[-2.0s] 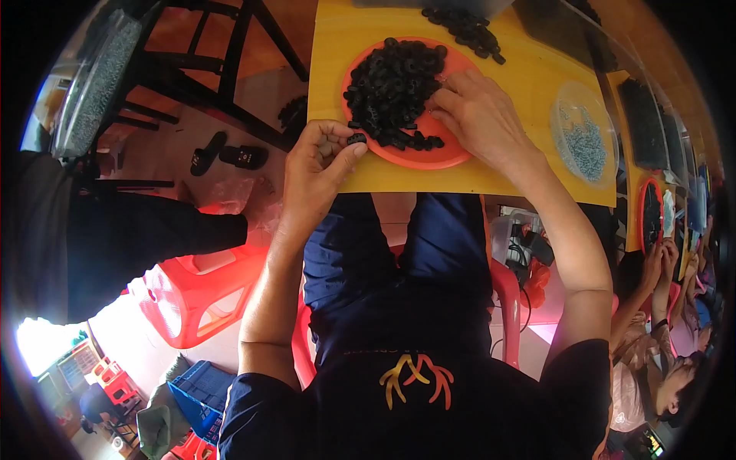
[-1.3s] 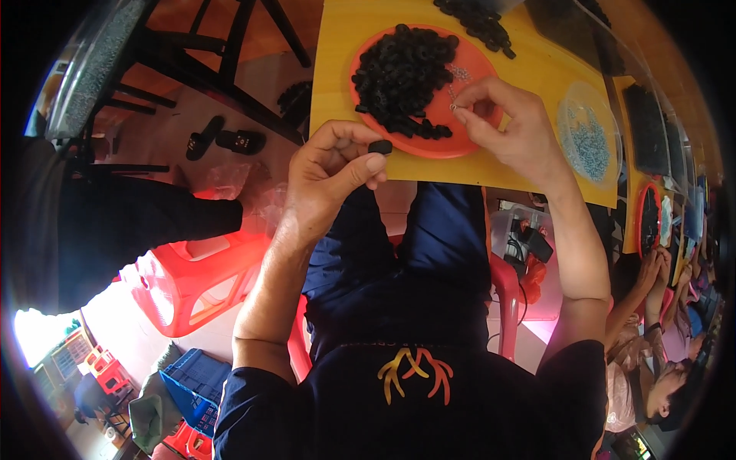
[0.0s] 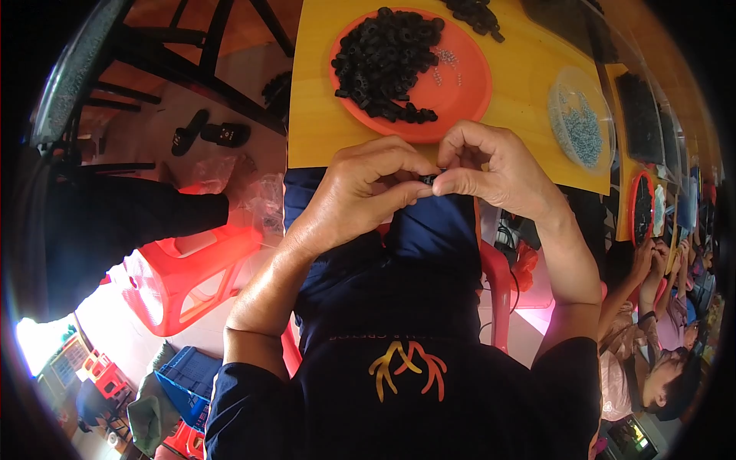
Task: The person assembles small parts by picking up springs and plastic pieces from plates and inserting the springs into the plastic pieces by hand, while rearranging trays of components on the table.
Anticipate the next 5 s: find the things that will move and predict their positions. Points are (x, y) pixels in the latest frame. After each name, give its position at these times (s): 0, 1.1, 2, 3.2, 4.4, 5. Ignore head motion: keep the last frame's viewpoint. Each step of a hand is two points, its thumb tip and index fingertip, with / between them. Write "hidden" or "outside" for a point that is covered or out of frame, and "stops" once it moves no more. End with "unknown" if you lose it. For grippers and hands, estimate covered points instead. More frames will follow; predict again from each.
black plastic housing: (427, 181) (397, 160) (426, 145) (426, 152) (454, 160) (452, 40)
small metal spring: (432, 179) (400, 159) (428, 144) hidden hidden hidden
black plastic insert: hidden (446, 122) (467, 126) (440, 150) (466, 161) hidden
left hand: (422, 187)/(425, 170) (399, 169)/(397, 159) (425, 157)/(427, 142) (425, 158)/(428, 148) (450, 176)/(466, 139) (450, 60)/(459, 33)
right hand: (434, 178)/(447, 171) (459, 132)/(453, 114) (482, 126)/(460, 113) (446, 154)/(444, 143) (483, 160)/(433, 156) (501, 152)/(450, 129)

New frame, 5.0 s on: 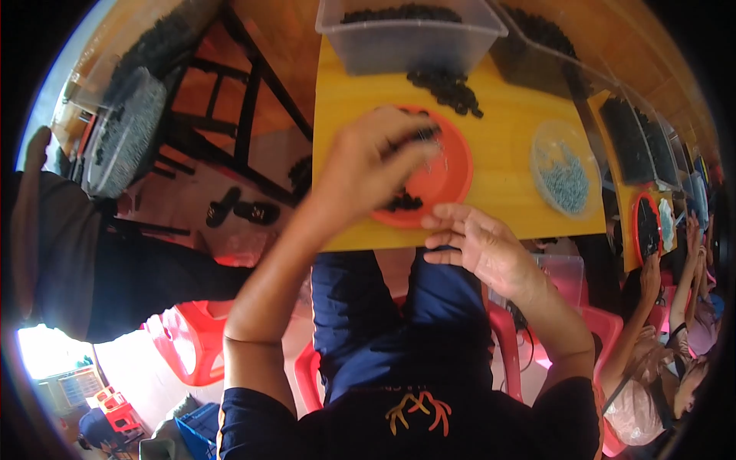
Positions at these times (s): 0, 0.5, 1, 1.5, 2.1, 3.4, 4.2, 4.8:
black plastic housing: hidden hidden hidden hidden hidden hidden (412, 206) (440, 206)
left hand: (423, 152)/(428, 126) (352, 32)/(341, 16) (323, 190)/(322, 179) (345, 198)/(345, 181) (352, 193)/(350, 182) (343, 188)/(341, 177) (344, 180)/(343, 169) (334, 191)/(334, 180)
right hand: (474, 221)/(435, 208) (464, 200)/(454, 195) (414, 179)/(412, 169) (366, 198)/(375, 182) (398, 189)/(400, 183) (414, 209)/(406, 195) (415, 222)/(416, 197) (440, 214)/(434, 200)

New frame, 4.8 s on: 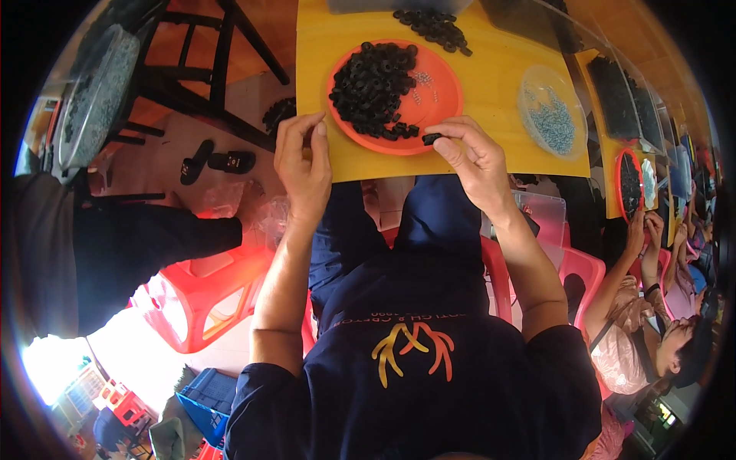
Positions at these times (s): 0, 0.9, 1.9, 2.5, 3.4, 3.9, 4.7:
black plastic housing: (432, 138) (380, 159) (381, 156) (380, 153) (405, 150) (413, 163) (397, 167)
small metal spring: hidden hidden hidden (426, 113) (429, 136) (421, 158) hidden
left hand: (322, 127)/(322, 116) (382, 171)/(377, 150) (382, 167)/(380, 152) (380, 162)/(379, 152) (402, 157)/(403, 147) (408, 173)/(411, 162) (393, 173)/(394, 165)
right hand: (433, 146)/(427, 133) (392, 162)/(382, 159) (429, 120)/(429, 110) (442, 120)/(438, 110) (441, 141)/(434, 131) (428, 157)/(426, 154) (429, 133)/(418, 124)

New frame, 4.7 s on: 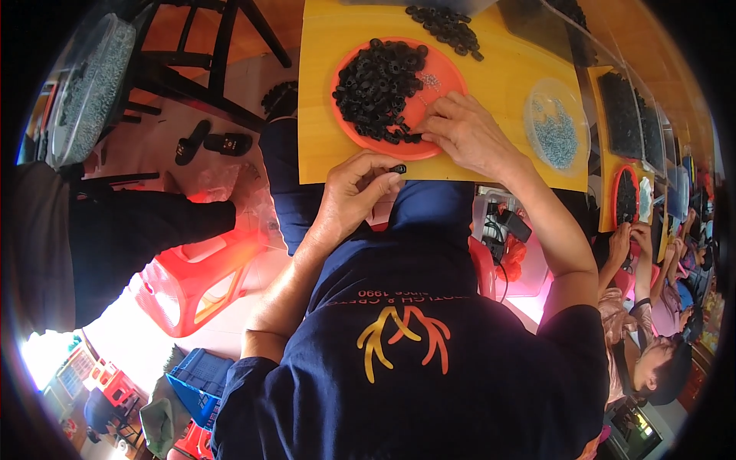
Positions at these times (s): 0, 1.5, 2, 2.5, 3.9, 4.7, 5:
black plastic housing: (398, 169) (402, 162) (409, 159) (416, 160) (426, 147) (442, 148) (447, 83)
black plastic insert: (416, 138) (422, 152) (418, 154) (424, 159) (435, 149) hidden hidden
left hand: (394, 175)/(395, 167) (399, 168)/(401, 157) (407, 165)/(408, 154) (413, 165)/(415, 156) (423, 153)/(427, 145) (432, 159)/(448, 124) (443, 87)/(450, 66)
right hand: (433, 136)/(424, 126) (427, 160)/(425, 150) (426, 151)/(418, 151) (431, 159)/(431, 156) (438, 150)/(443, 168) (465, 136)/(425, 136) (480, 130)/(437, 129)

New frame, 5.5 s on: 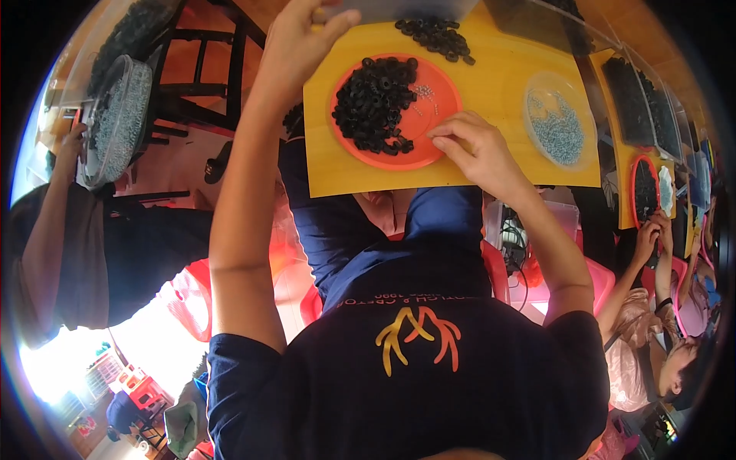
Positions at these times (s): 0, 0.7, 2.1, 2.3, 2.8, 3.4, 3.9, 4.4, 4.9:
black plastic housing: hidden (402, 163) (391, 170) (392, 167) (410, 178) (416, 198) (398, 188) (390, 177) (396, 174)
small metal spring: hidden hidden hidden (413, 142) (413, 177) hidden hidden hidden hidden
black plastic insert: hidden hidden hidden hidden hidden hidden (404, 145) (419, 152) (418, 163)
left hand: (354, 14)/outside (351, 176)/(354, 159) (387, 176)/(388, 167) (385, 174)/(389, 165) (403, 183)/(405, 173) (413, 203)/(415, 196) (402, 193)/(406, 187) (386, 183)/(389, 176) (390, 181)/(395, 170)
right hand: (438, 141)/(434, 137) (408, 176)/(403, 156) (427, 119)/(431, 112) (420, 147)/(426, 139) (422, 178)/(426, 175) (424, 200)/(434, 190) (407, 199)/(410, 184) (423, 171)/(420, 144) (426, 168)/(416, 159)

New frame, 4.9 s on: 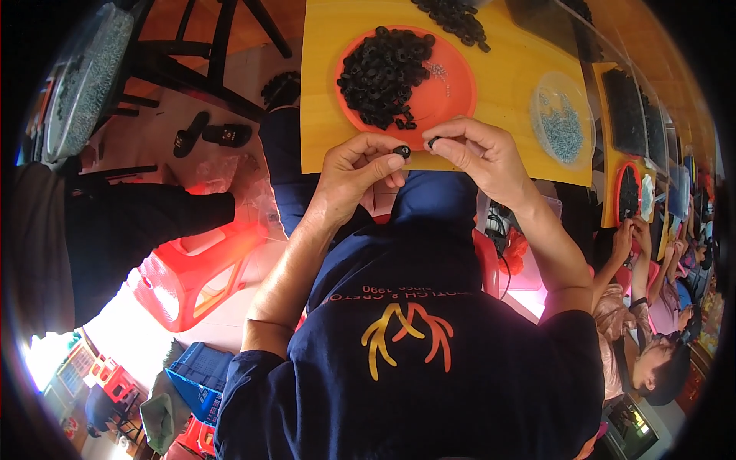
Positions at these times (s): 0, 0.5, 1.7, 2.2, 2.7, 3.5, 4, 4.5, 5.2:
black plastic housing: (401, 152) (415, 152) (430, 171) (429, 170) (431, 160) (440, 143) hidden hidden hidden
black plastic insert: (434, 143) (435, 150) (441, 172) (438, 171) (439, 162) hidden hidden hidden hidden
left hand: (395, 159)/(401, 148) (408, 157)/(412, 148) (428, 174)/(429, 168) (426, 167)/(427, 161) (428, 161)/(428, 156) (431, 152)/(447, 125) outside (349, 27)/(347, 3) (339, 128)/(340, 111)
right hand: (439, 149)/(428, 138) (446, 152)/(431, 142) (447, 180)/(457, 177) (445, 171)/(448, 182) (445, 164)/(448, 175) (465, 133)/(425, 135) (469, 130)/(431, 127) (446, 120)/(440, 113) (397, 114)/(398, 104)

